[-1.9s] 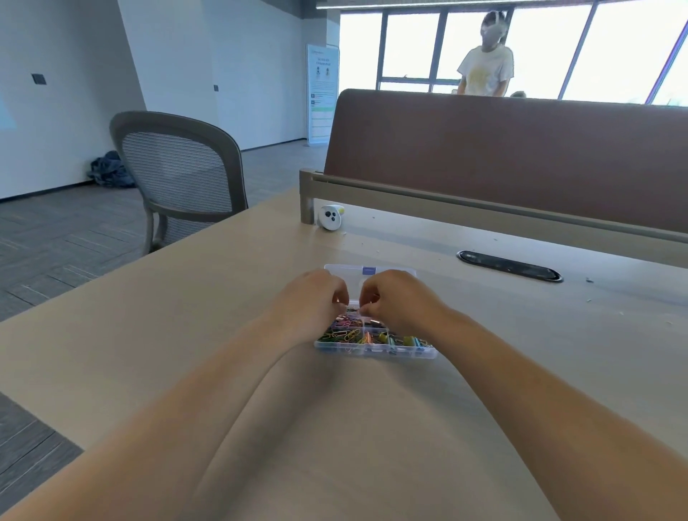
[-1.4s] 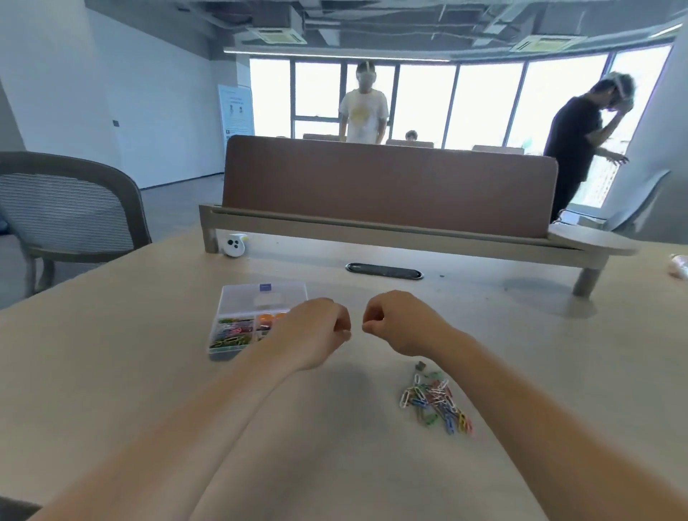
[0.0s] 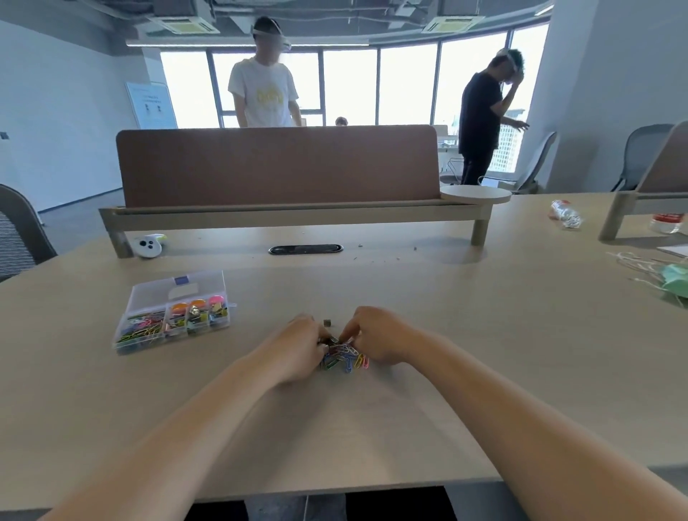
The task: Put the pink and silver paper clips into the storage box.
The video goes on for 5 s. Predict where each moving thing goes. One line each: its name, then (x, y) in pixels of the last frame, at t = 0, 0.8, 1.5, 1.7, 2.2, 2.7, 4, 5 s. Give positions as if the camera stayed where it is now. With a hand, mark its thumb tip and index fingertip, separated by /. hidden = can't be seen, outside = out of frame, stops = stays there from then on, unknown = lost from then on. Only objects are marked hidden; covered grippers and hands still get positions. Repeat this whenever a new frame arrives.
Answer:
bunch of colored paper clips: (341, 352) (336, 349) (328, 351) (326, 348) (331, 348) (332, 343) (143, 307) (137, 303)
left hand: (324, 342)/(335, 346) (332, 347)/(331, 334) (321, 367)/(319, 341) (327, 360)/(317, 351) (316, 345)/(319, 351) (323, 335)/(324, 333) (132, 302)/(129, 301) (136, 302)/(142, 300)
right hand: (355, 338)/(338, 343) (348, 345)/(344, 346) (325, 369)/(324, 347) (326, 361)/(321, 342) (347, 343)/(351, 349) (350, 334)/(346, 338) (165, 303)/(164, 305) (149, 302)/(148, 304)

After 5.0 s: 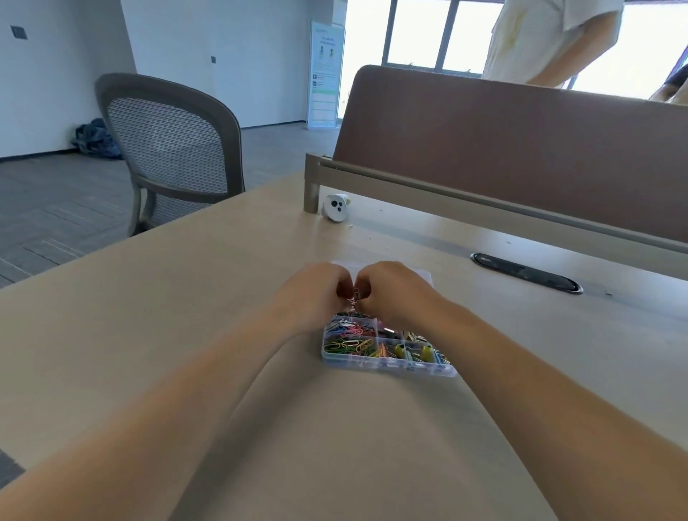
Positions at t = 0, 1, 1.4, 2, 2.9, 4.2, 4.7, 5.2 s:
left hand: (347, 295)/(352, 293) (342, 288)/(350, 290) (371, 296)/(378, 299) (622, 438)/(604, 436) (608, 501)/(582, 462) outside/(627, 509) outside/(628, 516) outside/(636, 512)
right hand: (362, 300)/(360, 303) (364, 294)/(348, 288) (402, 289)/(387, 285) (675, 443)/(635, 436) outside outside outside/(635, 509) outside

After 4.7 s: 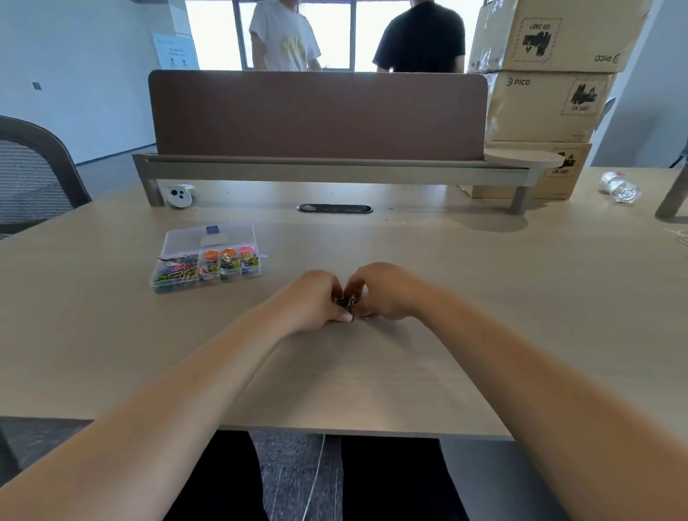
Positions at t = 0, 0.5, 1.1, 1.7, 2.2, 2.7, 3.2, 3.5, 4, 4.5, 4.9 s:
bunch of pink and silver paper clips: (346, 304) (349, 302) (348, 302) (342, 300) (342, 292) (276, 269) (186, 247) (183, 253) (177, 261) (163, 265) (171, 264)
left hand: (351, 314)/(341, 303) (345, 302)/(345, 299) (340, 295)/(341, 298) (334, 294)/(333, 296) (332, 284)/(328, 290) (254, 259)/(246, 270) (170, 251)/(170, 256) (174, 259)/(175, 262) (169, 266)/(172, 271) (154, 259)/(160, 261) (156, 254)/(164, 258)
right hand: (353, 311)/(347, 299) (359, 301)/(358, 306) (365, 301)/(369, 307) (367, 302)/(368, 305) (365, 297)/(363, 305) (283, 266)/(281, 270) (192, 239)/(186, 242) (186, 243)/(183, 250) (185, 252)/(180, 260) (172, 266)/(173, 266) (184, 253)/(172, 255)

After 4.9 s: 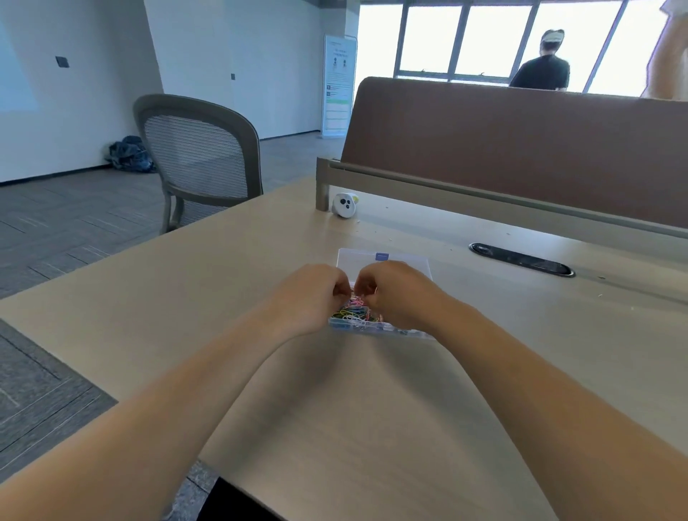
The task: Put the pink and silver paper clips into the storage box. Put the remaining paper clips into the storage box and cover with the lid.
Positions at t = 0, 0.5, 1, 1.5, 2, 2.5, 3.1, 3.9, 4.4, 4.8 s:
small bunch of green, blue and red paper clips: (584, 453) (584, 453) (584, 453) (584, 453) (579, 446) (580, 442) (584, 450) (596, 460) (596, 443) (572, 411)
left hand: (345, 289)/(349, 293) (483, 316)/(488, 326) (588, 384)/(587, 372) (580, 391)/(585, 396) (579, 420)/(580, 419) (563, 408)/(564, 418) (576, 442)/(567, 434) (568, 443)/(563, 454) (574, 435)/(572, 441) (563, 402)/(557, 401)
right hand: (370, 293)/(355, 290) (517, 323)/(500, 320) (625, 396)/(606, 387) (604, 390)/(593, 378) (618, 447)/(624, 452) (629, 446)/(630, 455) (594, 448)/(642, 470) (627, 491)/(656, 509) (623, 475)/(677, 503) (607, 419)/(594, 413)

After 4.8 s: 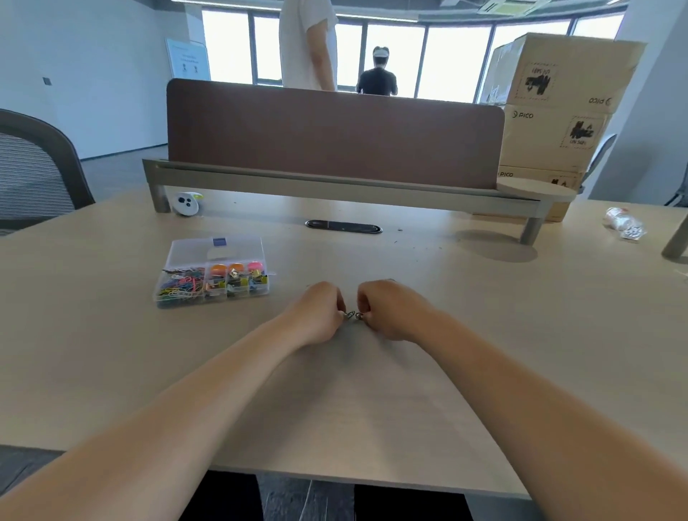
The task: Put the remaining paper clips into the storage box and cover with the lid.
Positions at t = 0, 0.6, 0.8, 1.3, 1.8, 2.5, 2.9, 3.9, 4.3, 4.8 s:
small bunch of green, blue and red paper clips: (353, 315) (353, 316) (352, 317) (353, 321) (354, 323) (220, 275) (184, 271) hidden hidden hidden
left hand: (342, 309)/(343, 311) (343, 310)/(343, 312) (340, 311)/(341, 314) (341, 313)/(342, 318) (344, 315)/(344, 316) (198, 270)/(197, 272) (166, 263)/(170, 265) (177, 247)/(186, 253) (287, 253)/(290, 260) (356, 280)/(361, 286)
right hand: (370, 312)/(363, 310) (370, 312)/(365, 311) (380, 315)/(376, 320) (386, 322)/(386, 322) (374, 328)/(383, 330) (234, 273)/(232, 274) (192, 264)/(187, 265) (202, 251)/(199, 259) (304, 261)/(304, 267) (374, 295)/(374, 289)

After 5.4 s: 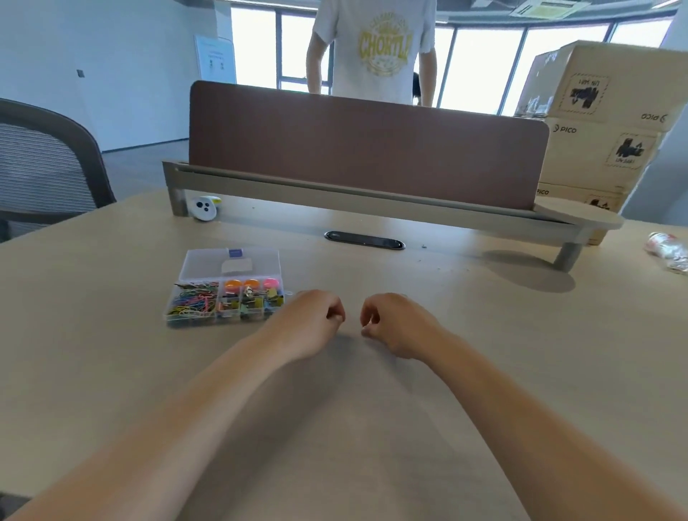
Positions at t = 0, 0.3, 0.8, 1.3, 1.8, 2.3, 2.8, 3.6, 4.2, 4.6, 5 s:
clear plastic storage box with hinged lid: (228, 288) (228, 288) (228, 288) (228, 288) (230, 288) (229, 280) (229, 293) (233, 304) stops
small gray metal clip: (364, 330) (293, 306) (222, 287) hidden hidden hidden hidden hidden hidden hidden hidden
left hand: (342, 311)/(347, 315) (273, 294)/(278, 307) (201, 277)/(208, 287) (196, 276)/(201, 285) (199, 255)/(189, 252) (200, 245)/(179, 215) (170, 262)/(184, 260) (194, 304)/(203, 310) (212, 310)/(215, 319) (230, 322)/(230, 302) (229, 319)/(235, 294)
right hand: (361, 328)/(362, 324) (294, 302)/(294, 300) (229, 282)/(225, 284) (240, 272)/(236, 277) (247, 265)/(270, 251) (263, 257)/(285, 220) (276, 272)/(277, 256) (251, 300)/(253, 303) (233, 304)/(251, 312) (230, 323)/(245, 308) (233, 319)/(247, 304)

